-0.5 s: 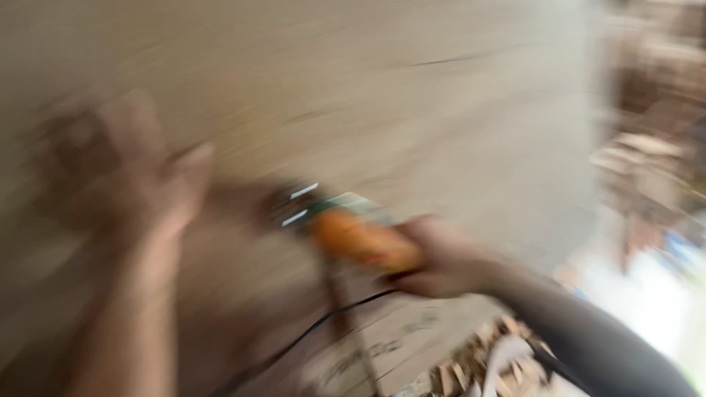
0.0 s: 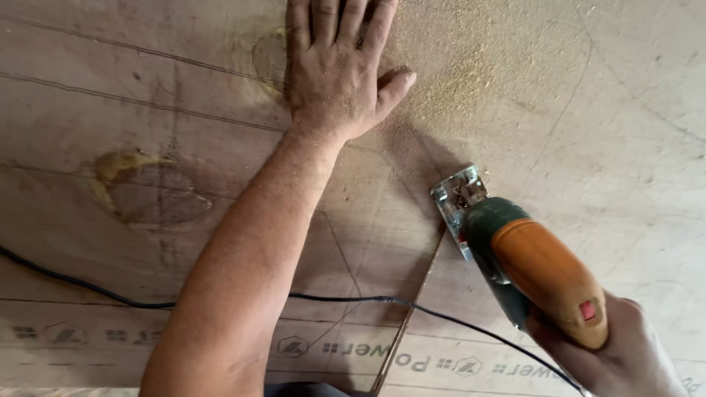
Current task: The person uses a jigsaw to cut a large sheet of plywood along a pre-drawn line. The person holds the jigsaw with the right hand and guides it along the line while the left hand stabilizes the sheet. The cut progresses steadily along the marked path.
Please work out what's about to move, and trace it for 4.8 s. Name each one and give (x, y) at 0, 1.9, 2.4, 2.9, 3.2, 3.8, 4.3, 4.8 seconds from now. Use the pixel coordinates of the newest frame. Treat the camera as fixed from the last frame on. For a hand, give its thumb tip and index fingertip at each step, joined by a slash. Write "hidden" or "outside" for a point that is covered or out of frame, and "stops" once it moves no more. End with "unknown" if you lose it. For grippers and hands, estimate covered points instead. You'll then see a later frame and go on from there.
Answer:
orange and green corded jigsaw: (521, 258) (543, 257) (543, 257) (539, 258) (535, 254) (533, 249) stops
right hand: (541, 335)/(545, 313) (574, 336)/(576, 299) (575, 337)/(574, 305) (570, 334)/(567, 302) (563, 330)/(560, 297) (566, 328)/(564, 298) (566, 328)/(569, 300) (563, 323)/(565, 290)

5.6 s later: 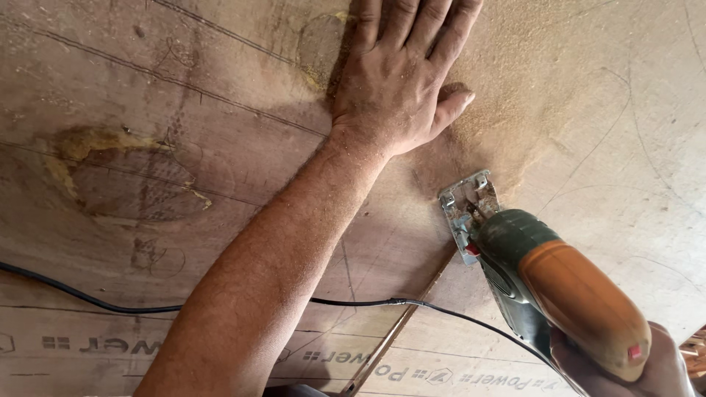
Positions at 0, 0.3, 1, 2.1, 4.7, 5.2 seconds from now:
orange and green corded jigsaw: (538, 270) (539, 271) (537, 270) (540, 263) (537, 252) (539, 253)
right hand: (560, 351)/(571, 315) (557, 348)/(572, 313) (560, 349)/(571, 311) (560, 343)/(579, 295) (550, 329)/(565, 286) (552, 326)/(570, 285)

